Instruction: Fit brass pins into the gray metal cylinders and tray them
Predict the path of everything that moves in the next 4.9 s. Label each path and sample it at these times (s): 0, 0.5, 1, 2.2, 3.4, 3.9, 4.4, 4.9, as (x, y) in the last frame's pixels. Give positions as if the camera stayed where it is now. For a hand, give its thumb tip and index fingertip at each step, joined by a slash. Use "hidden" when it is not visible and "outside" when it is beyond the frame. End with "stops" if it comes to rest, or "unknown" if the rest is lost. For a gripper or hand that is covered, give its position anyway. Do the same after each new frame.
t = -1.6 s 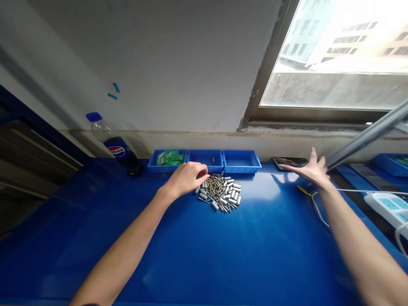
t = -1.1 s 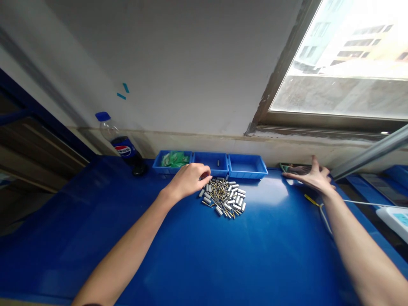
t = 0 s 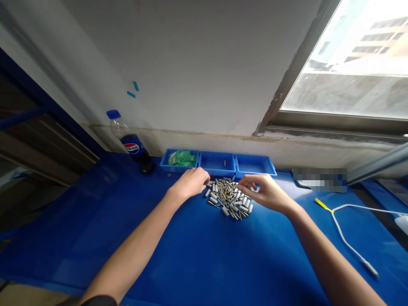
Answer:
gray metal cylinder: hidden hidden (218, 179) hidden hidden (215, 169) (219, 169) (228, 160)
brass pin: hidden hidden (222, 177) (226, 168) (227, 168) (224, 165) (223, 171) (230, 162)
left hand: (203, 185)/(207, 186) (204, 187)/(205, 188) (218, 182)/(217, 183) (204, 177)/(207, 179) (204, 176)/(208, 177) (212, 172)/(215, 170) (219, 173)/(218, 169) (210, 178)/(213, 176)
right hand: (239, 187)/(241, 192) (225, 188)/(224, 190) (222, 179)/(222, 176) (231, 171)/(227, 168) (229, 170)/(229, 168) (228, 171)/(225, 167) (224, 172)/(223, 169) (231, 166)/(230, 162)

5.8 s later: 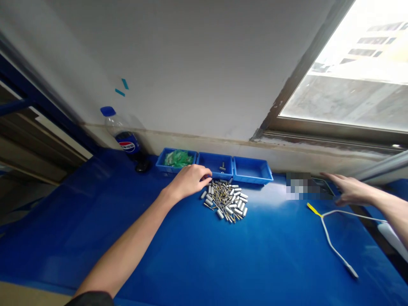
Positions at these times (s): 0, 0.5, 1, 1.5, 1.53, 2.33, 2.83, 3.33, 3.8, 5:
black smartphone: (312, 186) (311, 187) (315, 180) (313, 175) (312, 175) (314, 175) (313, 175) (312, 174) (313, 174) hidden
left hand: (209, 179)/(212, 179) (208, 175)/(209, 175) stops
right hand: (333, 182)/(322, 174) (337, 196)/(320, 180) (331, 190)/(331, 173) (328, 182)/(332, 169) (328, 182)/(331, 168) (332, 181)/(331, 167) (329, 180)/(331, 169) (321, 177)/(322, 165) (314, 176)/(318, 168) unknown

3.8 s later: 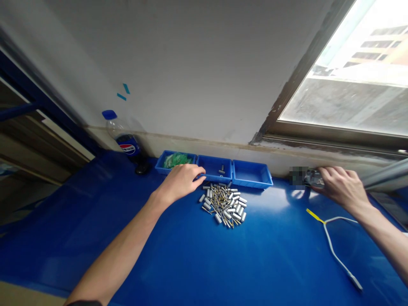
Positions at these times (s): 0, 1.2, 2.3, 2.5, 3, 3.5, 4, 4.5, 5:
gray metal cylinder: hidden hidden hidden hidden hidden (212, 184) (219, 186) (222, 176) hidden
brass pin: hidden hidden hidden hidden (217, 186) (218, 183) (221, 185) (226, 177) hidden
left hand: (204, 177)/(206, 175) (205, 179)/(206, 176) (202, 190)/(207, 188) (204, 190)/(206, 191) (203, 190)/(204, 190) (209, 188)/(208, 187) (212, 191)/(211, 189) (205, 188)/(207, 186) (199, 188)/(205, 188)

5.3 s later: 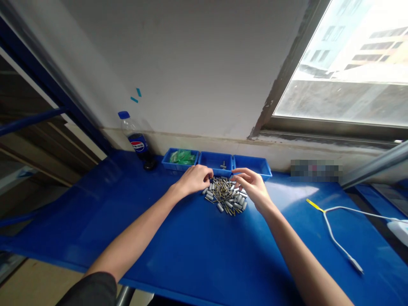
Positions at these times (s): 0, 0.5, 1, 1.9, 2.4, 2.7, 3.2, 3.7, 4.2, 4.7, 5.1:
brass pin: hidden (238, 183) (221, 185) hidden hidden hidden hidden hidden hidden hidden hidden
left hand: (205, 181)/(211, 181) (209, 183)/(214, 180) (217, 191)/(216, 189) (215, 182)/(217, 183) (212, 183)/(214, 182) stops
right hand: (234, 177)/(232, 174) (241, 183)/(238, 183) (223, 184)/(221, 186) (257, 161)/(257, 156) (285, 174)/(298, 167) (291, 173)/(308, 168) (294, 176)/(311, 171) (293, 177)/(309, 171) (293, 177)/(307, 171) (292, 177)/(305, 171) (291, 176)/(302, 171)

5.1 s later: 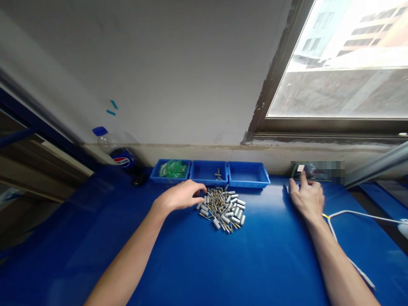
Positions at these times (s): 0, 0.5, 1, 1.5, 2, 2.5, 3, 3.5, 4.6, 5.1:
brass pin: hidden hidden hidden hidden hidden hidden (216, 191) (294, 179) (286, 175) (211, 180)
left hand: (205, 200)/(207, 195) (205, 201)/(207, 194) (205, 200)/(207, 193) (205, 199)/(208, 193) (203, 201)/(207, 193) (206, 195)/(209, 194) (206, 191)/(207, 194) (205, 193)/(207, 194) (205, 193)/(211, 193) (202, 194)/(204, 196)
right hand: (292, 179)/(303, 173) (294, 180)/(304, 177) (294, 180)/(304, 178) (293, 180)/(304, 178) (292, 180)/(302, 169) (222, 197)/(221, 201) (221, 194)/(217, 196) (296, 178)/(310, 171) (287, 179)/(286, 175) (214, 184)/(211, 187)

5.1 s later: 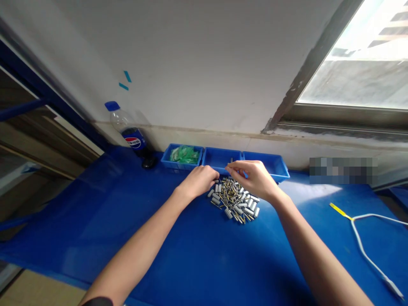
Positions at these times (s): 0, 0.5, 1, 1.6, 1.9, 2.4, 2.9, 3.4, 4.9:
brass pin: (227, 167) (229, 169) (236, 163) hidden hidden hidden hidden hidden hidden
gray metal cylinder: hidden (225, 171) (232, 164) hidden hidden hidden hidden hidden hidden
gray metal cylinder: hidden hidden hidden (227, 173) (228, 169) (232, 164) (231, 167) (232, 168) hidden
left hand: (214, 181)/(215, 184) (222, 179)/(221, 175) (211, 184)/(218, 181) (227, 176)/(227, 171) (228, 174)/(226, 165) (213, 192)/(215, 188) (211, 188)/(219, 187) (207, 182)/(213, 184) (216, 186)/(224, 180)
right hand: (231, 171)/(227, 174) (231, 169)/(229, 168) (243, 171)/(237, 165) (250, 171)/(246, 162) (239, 170)/(239, 163) (234, 167)/(234, 159) (237, 172)/(233, 169) (238, 174)/(233, 172) (240, 167)/(238, 165)

